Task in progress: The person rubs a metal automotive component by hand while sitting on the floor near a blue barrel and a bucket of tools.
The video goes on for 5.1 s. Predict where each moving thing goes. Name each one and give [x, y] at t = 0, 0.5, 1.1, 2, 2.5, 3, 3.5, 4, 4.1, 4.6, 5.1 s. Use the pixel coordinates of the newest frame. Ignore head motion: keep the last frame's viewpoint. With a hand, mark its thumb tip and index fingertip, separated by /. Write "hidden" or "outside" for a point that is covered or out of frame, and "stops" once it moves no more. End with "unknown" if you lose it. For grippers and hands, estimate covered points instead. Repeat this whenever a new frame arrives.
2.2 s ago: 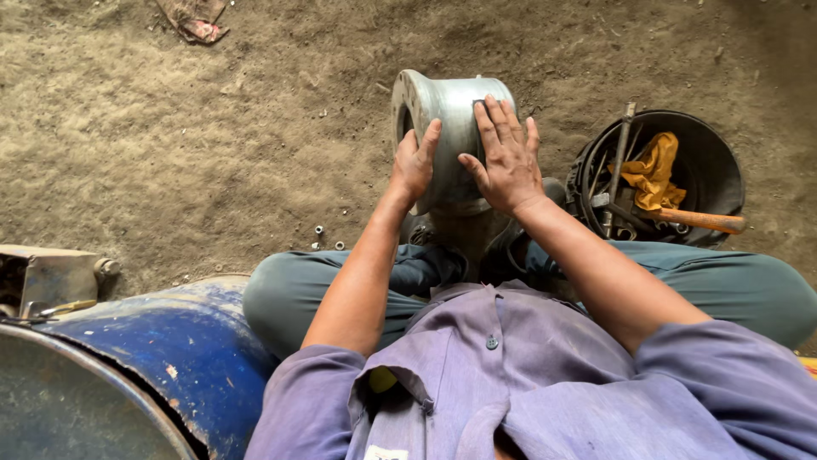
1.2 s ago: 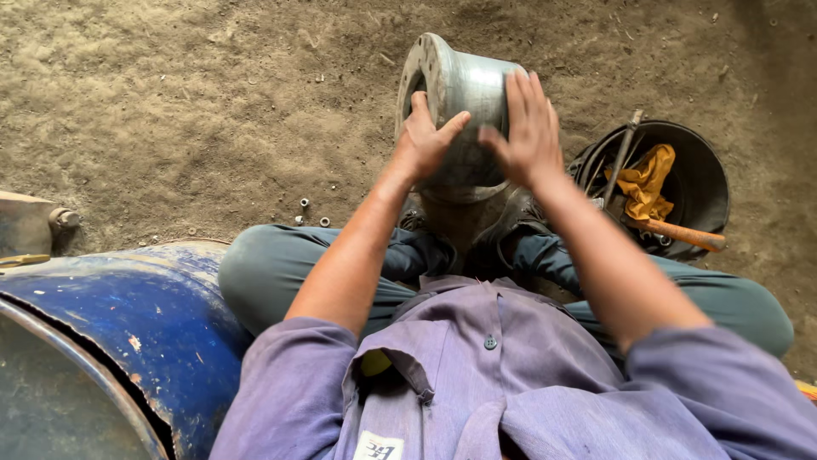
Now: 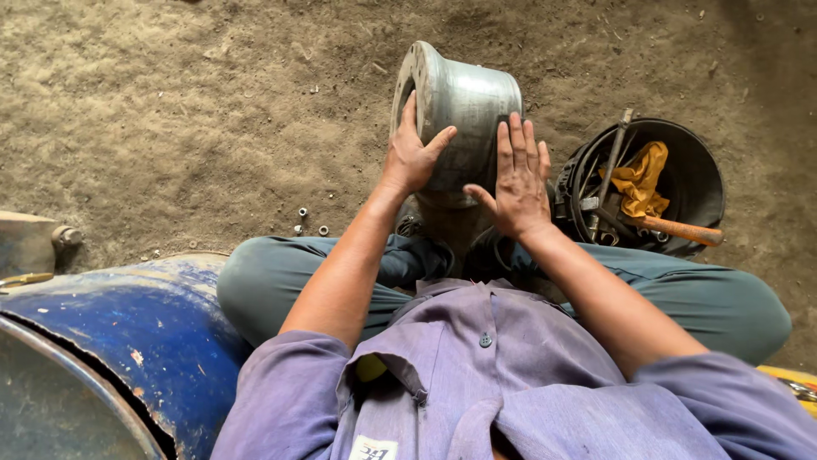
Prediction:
small dark sandpaper piece: [495, 143] [492, 138] [493, 125] [501, 144] [499, 150] [496, 105] [499, 113] [497, 152] [497, 129] [494, 160] [491, 129]
right hand: [464, 187]/[507, 126] [460, 180]/[500, 116] [460, 158]/[501, 92] [469, 178]/[507, 115] [466, 188]/[506, 124] [463, 125]/[503, 73] [466, 131]/[506, 77] [464, 186]/[510, 122] [466, 157]/[509, 96] [464, 206]/[499, 141] [458, 157]/[497, 93]

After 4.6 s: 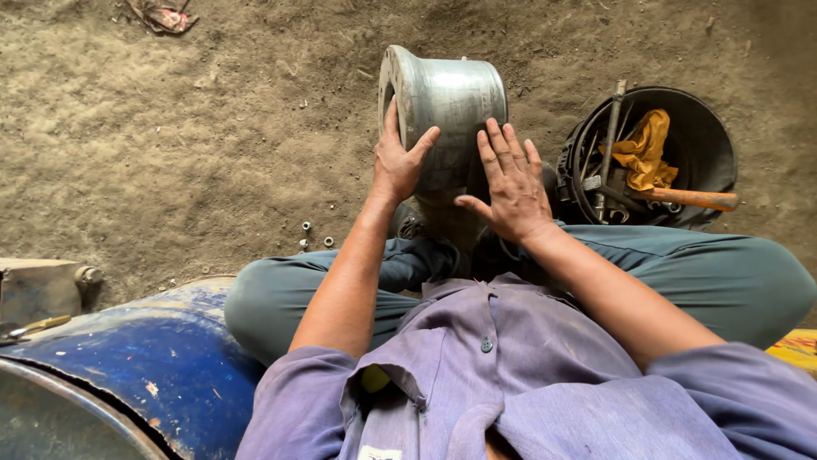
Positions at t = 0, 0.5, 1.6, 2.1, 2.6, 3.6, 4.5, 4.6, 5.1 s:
small dark sandpaper piece: [481, 153] [474, 123] [465, 108] [478, 157] [494, 136] [490, 101] [484, 138] [483, 142] [478, 81]
right hand: [458, 203]/[484, 134] [445, 156]/[476, 86] [452, 127]/[468, 81] [456, 193]/[483, 133] [470, 170]/[504, 106] [457, 123]/[493, 70] [454, 124]/[479, 63] [452, 182]/[487, 111] [451, 100]/[477, 52]

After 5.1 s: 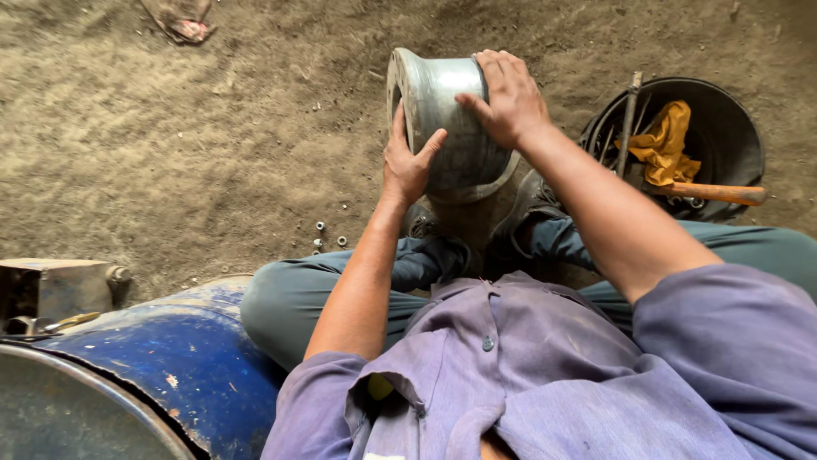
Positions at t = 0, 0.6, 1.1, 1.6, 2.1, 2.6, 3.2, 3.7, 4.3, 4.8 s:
left hand: [443, 132]/[401, 96] [443, 134]/[403, 97] [443, 133]/[402, 98] [443, 132]/[401, 96] [441, 136]/[399, 101] [438, 126]/[400, 96] [427, 120]/[403, 97] stops
right hand: [456, 98]/[482, 49] [471, 78]/[473, 54] [467, 140]/[482, 95] [464, 170]/[488, 115] [459, 106]/[475, 66] [454, 101]/[463, 59] [455, 117]/[456, 77] [461, 172]/[459, 127] [453, 177]/[443, 135] [447, 115]/[444, 74]

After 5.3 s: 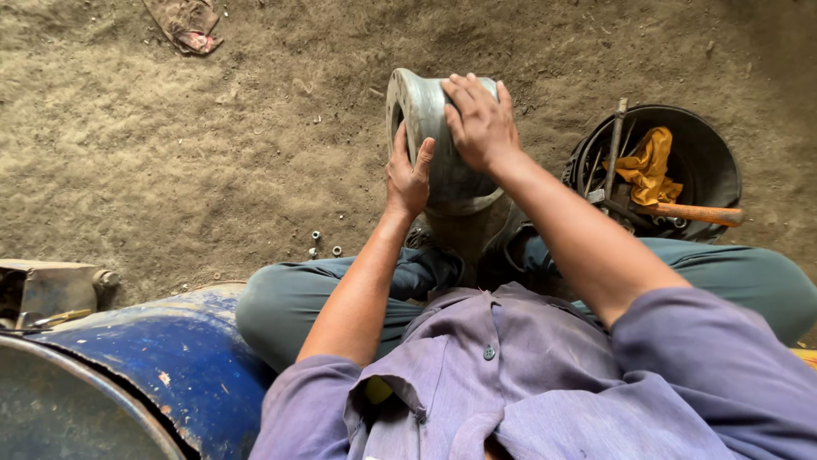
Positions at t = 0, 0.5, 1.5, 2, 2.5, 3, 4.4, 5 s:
right hand: [447, 110]/[446, 79] [464, 161]/[463, 124] [472, 103]/[471, 77] [475, 93]/[474, 71] [478, 159]/[488, 120] [481, 158]/[494, 118] [494, 158]/[506, 120] [475, 126]/[476, 91]

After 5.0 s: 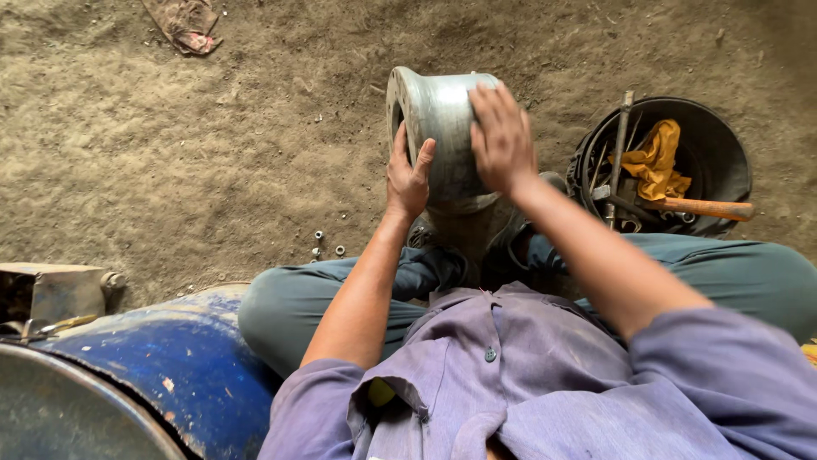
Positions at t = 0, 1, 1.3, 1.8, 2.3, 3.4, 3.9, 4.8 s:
right hand: [476, 125]/[476, 90] [464, 149]/[469, 108] [464, 101]/[467, 69] [456, 102]/[459, 72] [458, 175]/[451, 135] [439, 112]/[433, 79] [441, 108]/[433, 79] [460, 87]/[456, 68]

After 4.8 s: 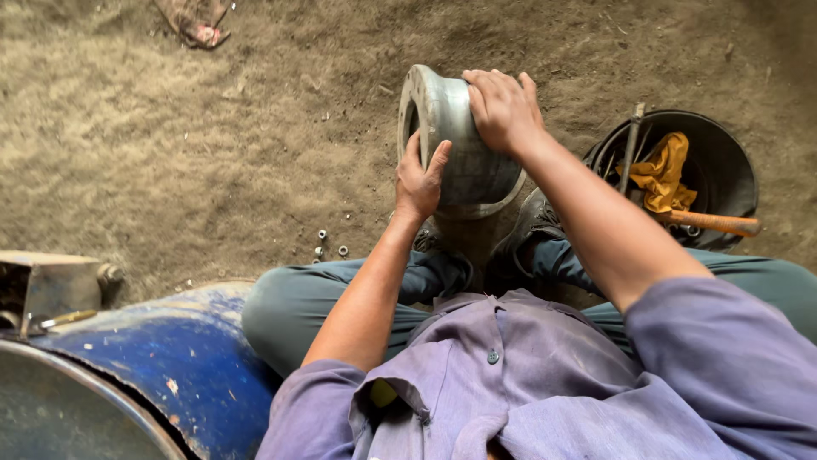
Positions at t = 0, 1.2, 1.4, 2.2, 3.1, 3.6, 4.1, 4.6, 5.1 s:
small dark sandpaper piece: hidden [505, 103] [505, 106] hidden [504, 151] [509, 150] [510, 105] [513, 108] [518, 151]
right hand: [475, 94]/[471, 75] [498, 109]/[507, 80] [497, 110]/[505, 80] [494, 158]/[511, 114] [478, 177]/[508, 125] [486, 173]/[514, 122] [491, 112]/[514, 75] [493, 115]/[517, 78] [491, 172]/[521, 119]

